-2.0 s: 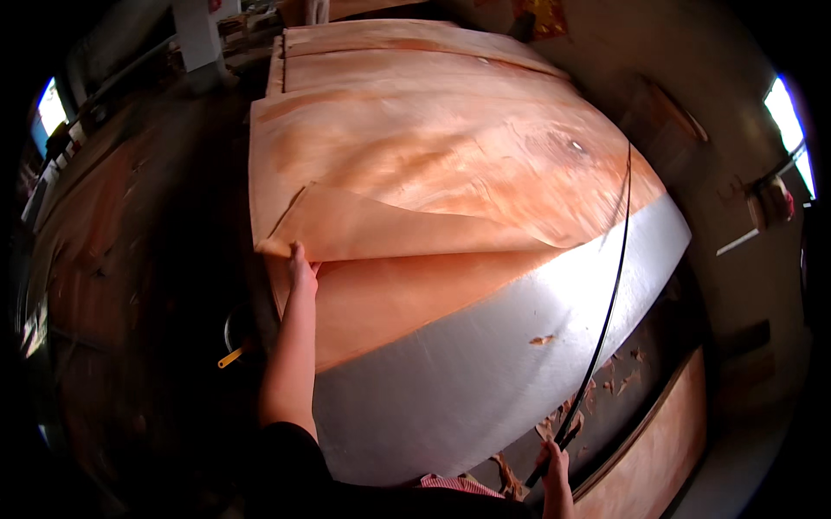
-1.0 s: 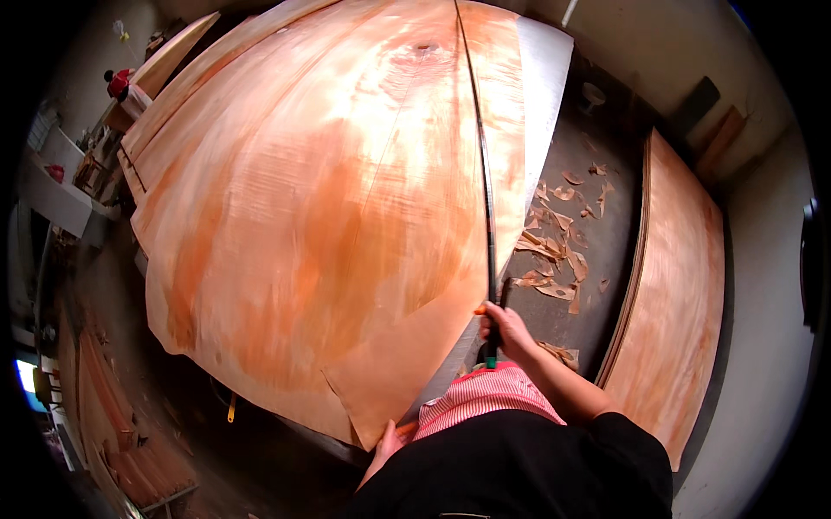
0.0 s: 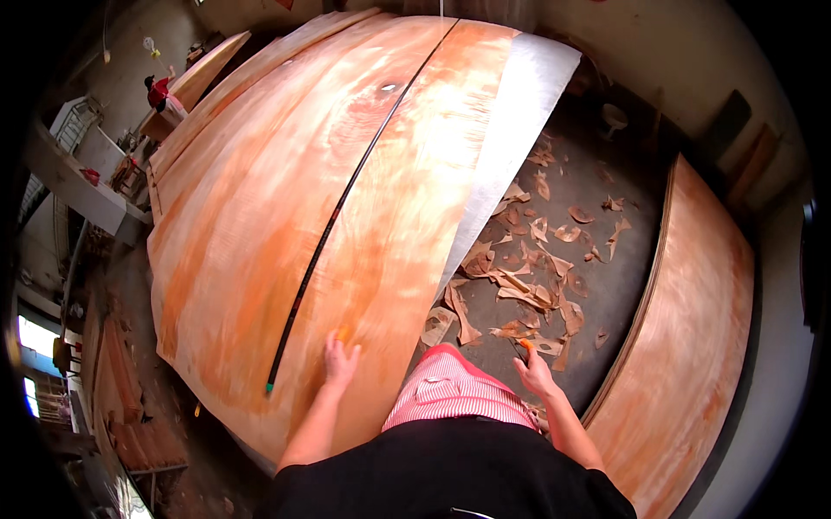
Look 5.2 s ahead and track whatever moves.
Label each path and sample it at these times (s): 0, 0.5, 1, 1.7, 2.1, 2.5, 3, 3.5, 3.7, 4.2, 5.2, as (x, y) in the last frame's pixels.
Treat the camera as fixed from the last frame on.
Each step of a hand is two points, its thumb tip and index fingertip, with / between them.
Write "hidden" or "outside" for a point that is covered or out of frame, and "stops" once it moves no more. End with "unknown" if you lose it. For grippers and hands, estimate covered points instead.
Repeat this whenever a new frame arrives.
large wood veneer sheet with knot hole: (338, 201) (338, 201) (341, 172) (357, 181) (363, 160) (383, 151) (370, 142) stops
long black rod with green tip: (348, 188) (348, 188) (348, 188) (348, 188) (348, 188) (348, 188) (348, 188) (409, 171) (405, 159) (342, 141) (295, 144)
dark utility knife: (522, 350) (553, 266) (550, 174) (516, 122) (502, 103) (515, 106) (527, 110) (475, 101) (469, 102) (473, 125) (502, 176)
left hand: (357, 348)/(342, 334) (469, 252)/(471, 250) (450, 199)/(474, 203) (450, 195)/(452, 200) (448, 189)/(448, 201) (457, 202)/(458, 209) (441, 158)/(456, 163) (367, 165)/(381, 170) (353, 160)/(361, 166) (291, 152)/(301, 157) (416, 226)/(423, 232)
right hand: (517, 361)/(525, 345) (556, 277)/(563, 271) (557, 183)/(554, 167) (505, 120)/(512, 125) (490, 99)/(493, 103) (504, 105)/(508, 108) (515, 110)/(516, 116) (472, 103)/(474, 110) (466, 105)/(466, 111) (469, 127)/(471, 131) (499, 176)/(502, 181)

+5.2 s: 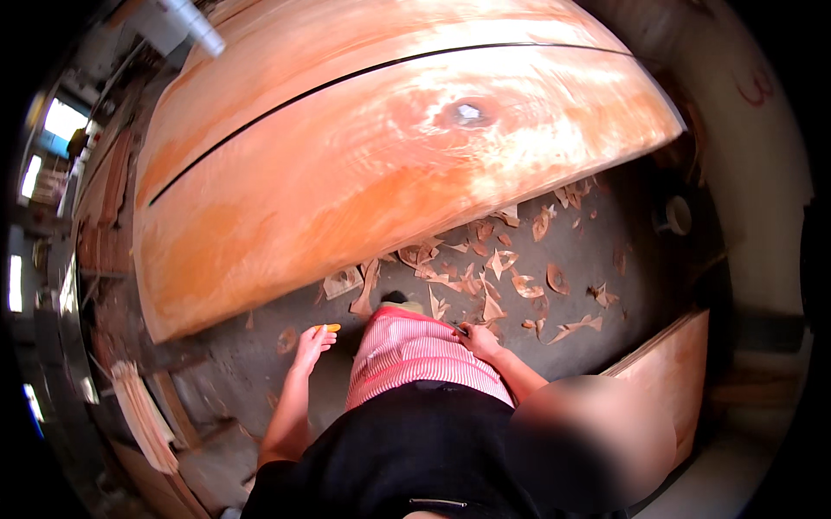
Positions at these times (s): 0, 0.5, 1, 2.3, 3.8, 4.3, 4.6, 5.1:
dark utility knife: (462, 332) (412, 346) hidden (194, 393) (217, 403) hidden hidden hidden
small rectangular veneer piece: hidden hidden hidden (137, 420) (99, 418) (103, 368) (121, 325) (134, 199)
left hand: (324, 325)/(332, 328) (304, 371)/(308, 368) (245, 418)/(252, 415) (139, 415)/(131, 413) (103, 437)/(105, 438) (102, 393)/(102, 391) (101, 338)/(103, 338) (150, 217)/(150, 213)
right hand: (456, 333)/(459, 333) (405, 348)/(412, 344) (282, 379)/(285, 371) (193, 398)/(198, 396) (216, 410)/(222, 405) (265, 425)/(274, 424) (278, 415)/(286, 413) (348, 427)/(353, 425)

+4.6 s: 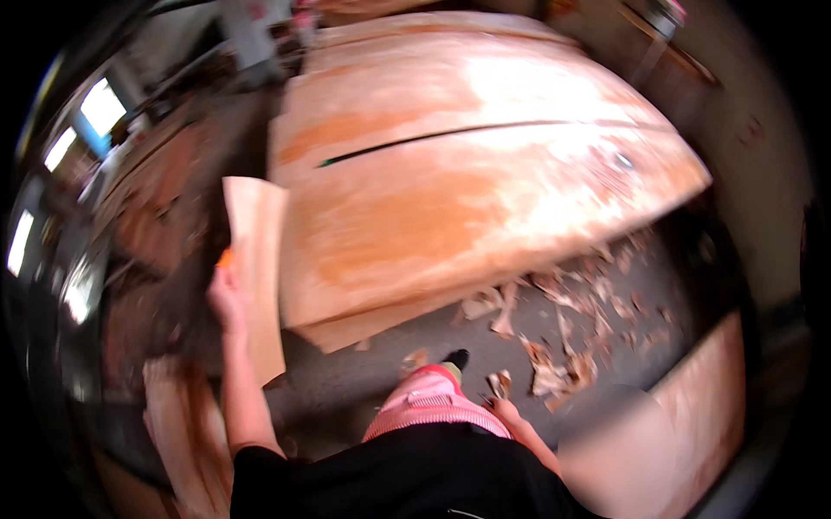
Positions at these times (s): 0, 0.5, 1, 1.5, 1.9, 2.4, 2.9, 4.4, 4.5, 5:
dark utility knife: hidden hidden (640, 325) (656, 225) (650, 182) (648, 180) (651, 187) (650, 186) (650, 186) (650, 178)
small rectangular veneer piece: (258, 272) (395, 109) (545, 119) (574, 168) (599, 156) (603, 162) (603, 162) (632, 179) (630, 178) (621, 183)
left hand: (230, 269)/(231, 271) (436, 127)/(435, 124) (556, 134)/(556, 134) (591, 183)/(589, 182) (629, 173)/(622, 160) (637, 182)/(628, 168) (628, 180)/(622, 175) (616, 167)/(615, 163) (614, 165)/(612, 162) (609, 174)/(602, 165)
right hand: (483, 405)/(486, 404) (572, 388)/(570, 389) (639, 326)/(636, 329) (658, 227)/(655, 226) (654, 184)/(649, 178) (648, 178)/(639, 168) stops

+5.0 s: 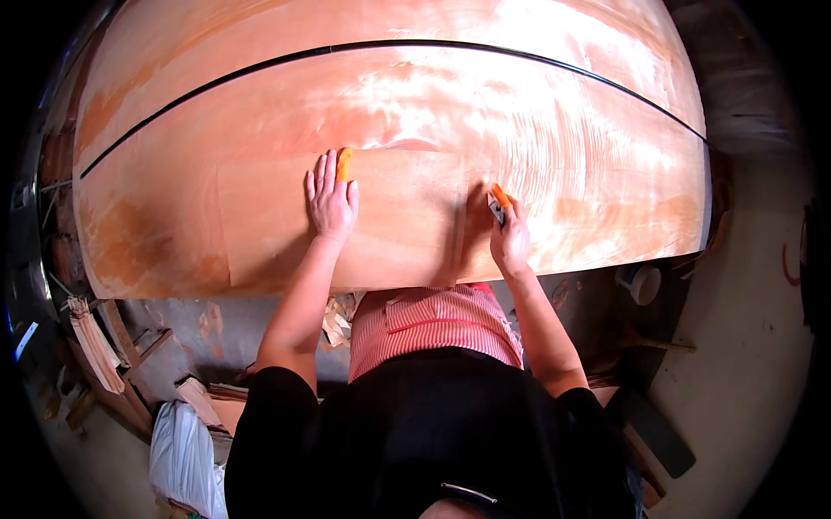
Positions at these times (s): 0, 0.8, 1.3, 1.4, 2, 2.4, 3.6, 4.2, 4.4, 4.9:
dark utility knife: (499, 213) (476, 166) (412, 205) (388, 204) (418, 219) (497, 169) (442, 160) (473, 208) (492, 209) (475, 172)
small rectangular veneer piece: (357, 218) (346, 215) (346, 215) (346, 215) (346, 215) (346, 215) (346, 215) (346, 215) (346, 215) (337, 220)
left hand: (355, 183)/(343, 162) (359, 176)/(314, 153) (338, 178)/(305, 161) (333, 179)/(311, 163) (346, 182)/(323, 165) (345, 182)/(322, 163) (400, 182)/(392, 170) (398, 182)/(392, 152) (397, 184)/(390, 154) (392, 183)/(372, 149)
right hand: (497, 217)/(497, 193) (460, 170)/(469, 166) (423, 222)/(417, 203) (403, 222)/(393, 203) (434, 229)/(435, 224) (515, 163)/(492, 169) (452, 161)/(460, 162) (478, 230)/(476, 212) (489, 209)/(500, 188) (462, 179)/(472, 153)

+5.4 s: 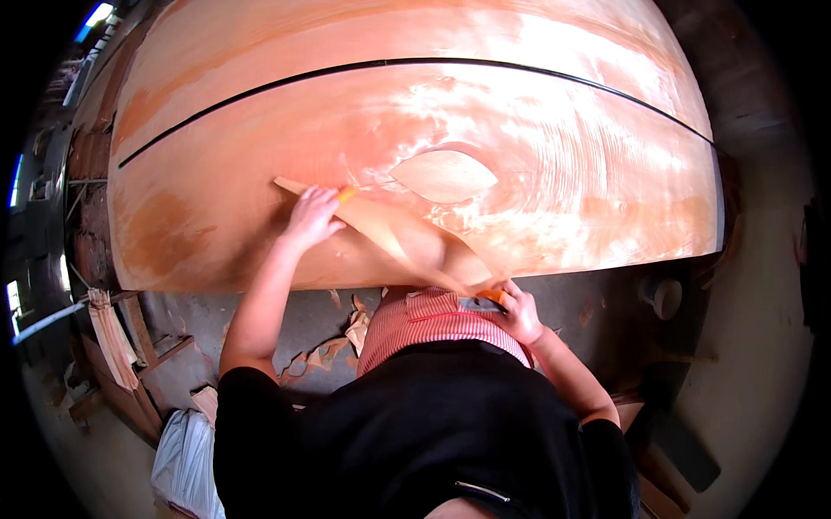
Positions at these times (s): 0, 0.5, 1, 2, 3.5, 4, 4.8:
dark utility knife: (484, 305) (506, 326) (522, 272) (561, 274) (509, 264) (548, 250) (519, 214)
small rectangular veneer piece: (396, 240) (304, 108) (327, 89) stops
white perforated tape strip: (49, 320) (49, 320) (49, 320) hidden (461, 257) (502, 246) (487, 213)
left hand: (343, 219)/(346, 194) (238, 94)/(234, 82) unknown
right hand: (489, 309)/(485, 293) (502, 328)/(502, 312) (521, 283)/(516, 266) (560, 277)/(551, 270) (486, 275)/(484, 279) (527, 253)/(526, 263) (505, 213)/(503, 219)

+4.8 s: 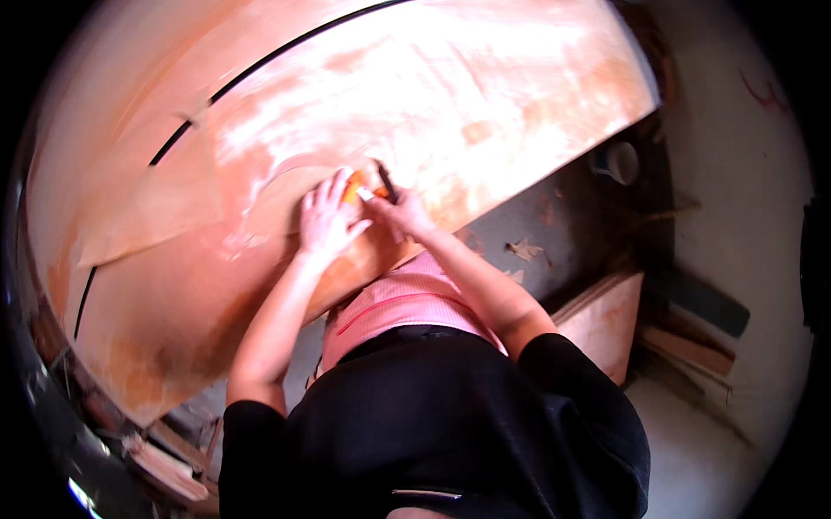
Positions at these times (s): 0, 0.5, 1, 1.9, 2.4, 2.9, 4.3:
dark utility knife: (390, 192) (446, 193) (336, 185) (336, 151) (363, 230) (382, 212) (258, 201)
white perforated tape strip: (367, 196) (415, 198) (309, 185) (334, 168) (343, 229) (365, 216) hidden
left hand: (362, 222)/(350, 182) (357, 223)/(343, 197) (309, 226)/(283, 206) (284, 203)/(274, 186) (344, 263)/(319, 228) (303, 249)/(285, 234) (270, 247)/(239, 231)
right hand: (373, 201)/(376, 206) (424, 207)/(427, 211) (316, 197)/(327, 205) (339, 175)/(345, 174) (345, 235)/(349, 244) (367, 224)/(363, 219) (267, 203)/(270, 192)

